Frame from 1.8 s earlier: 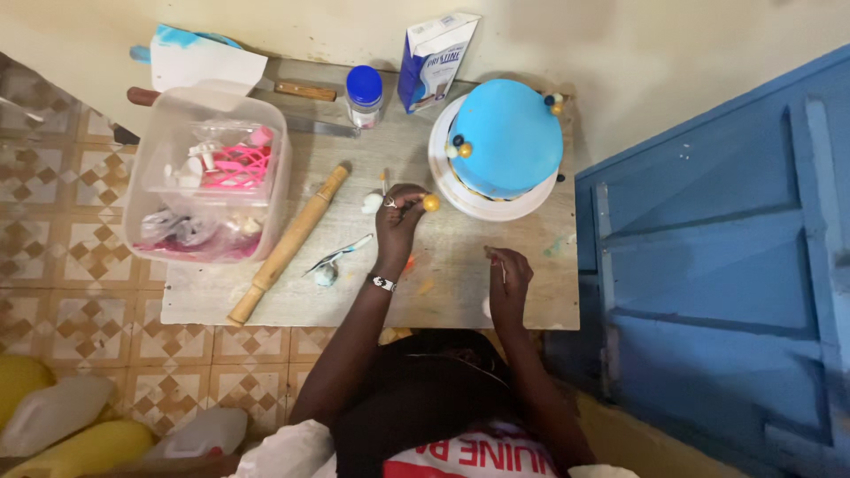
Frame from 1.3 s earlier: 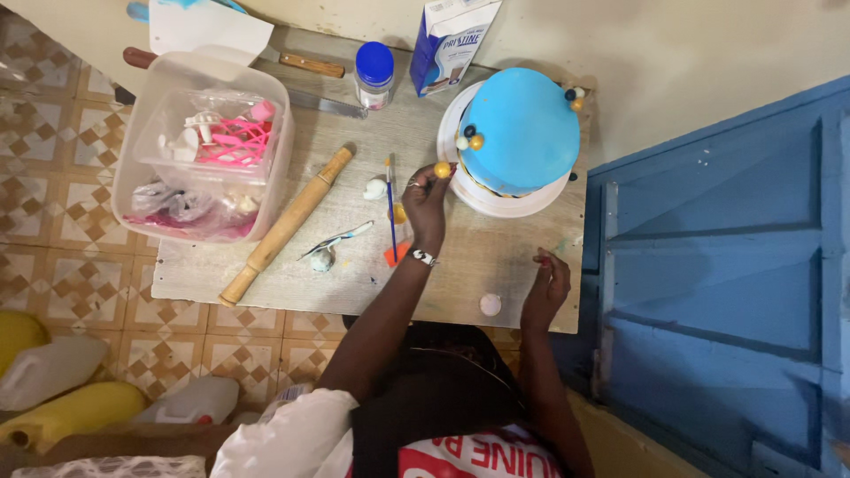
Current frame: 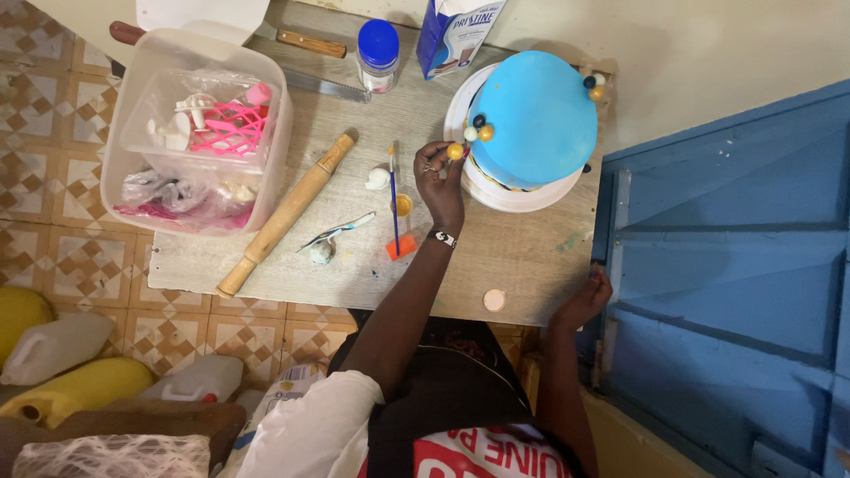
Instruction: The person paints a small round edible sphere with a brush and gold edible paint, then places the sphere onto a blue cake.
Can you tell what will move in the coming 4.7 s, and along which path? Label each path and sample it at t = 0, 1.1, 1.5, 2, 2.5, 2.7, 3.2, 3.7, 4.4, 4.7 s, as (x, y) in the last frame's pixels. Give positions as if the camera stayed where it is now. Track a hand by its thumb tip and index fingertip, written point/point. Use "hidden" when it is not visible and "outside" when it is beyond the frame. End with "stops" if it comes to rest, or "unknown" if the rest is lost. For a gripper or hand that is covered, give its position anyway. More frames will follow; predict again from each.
right hand: (595, 279)/(596, 270) (593, 276)/(591, 267) (595, 274)/(593, 268) (593, 274)/(591, 268) (592, 275)/(593, 267) (593, 274)/(594, 265) (558, 223)/(610, 219) (485, 210)/(514, 193) (471, 198)/(490, 181) (393, 237)/(389, 222)

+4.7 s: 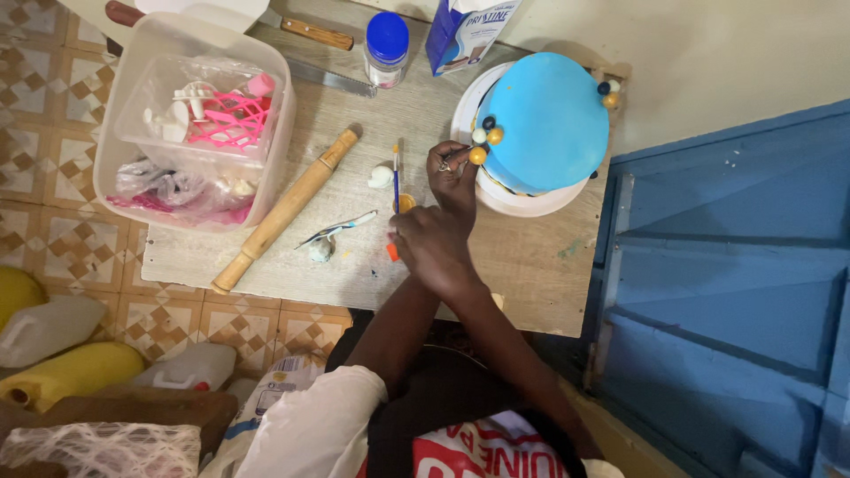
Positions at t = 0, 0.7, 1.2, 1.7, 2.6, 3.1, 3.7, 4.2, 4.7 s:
blue-handled paintbrush: (397, 198) (395, 202) (397, 217) (518, 212) (516, 208) stops
right hand: (395, 239)/(392, 223) (384, 234)/(393, 231) (374, 240)/(385, 229) (530, 229)/(516, 226) (529, 220)/(523, 213) stops

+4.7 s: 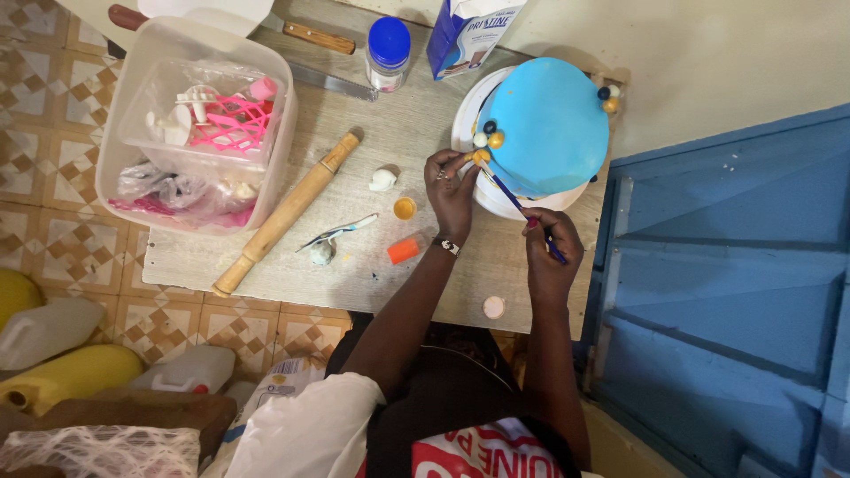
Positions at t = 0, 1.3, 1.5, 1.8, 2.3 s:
blue-handled paintbrush: (522, 210) (525, 211) (523, 217) (535, 224) (552, 221)
left hand: (479, 165)/(471, 153) (455, 166)/(444, 149) (455, 173)/(437, 150) (459, 174)/(443, 155) (459, 170)/(451, 155)
right hand: (531, 219)/(526, 211) (538, 223)/(533, 218) (536, 229)/(533, 224) (547, 235)/(544, 231) (566, 238)/(563, 236)

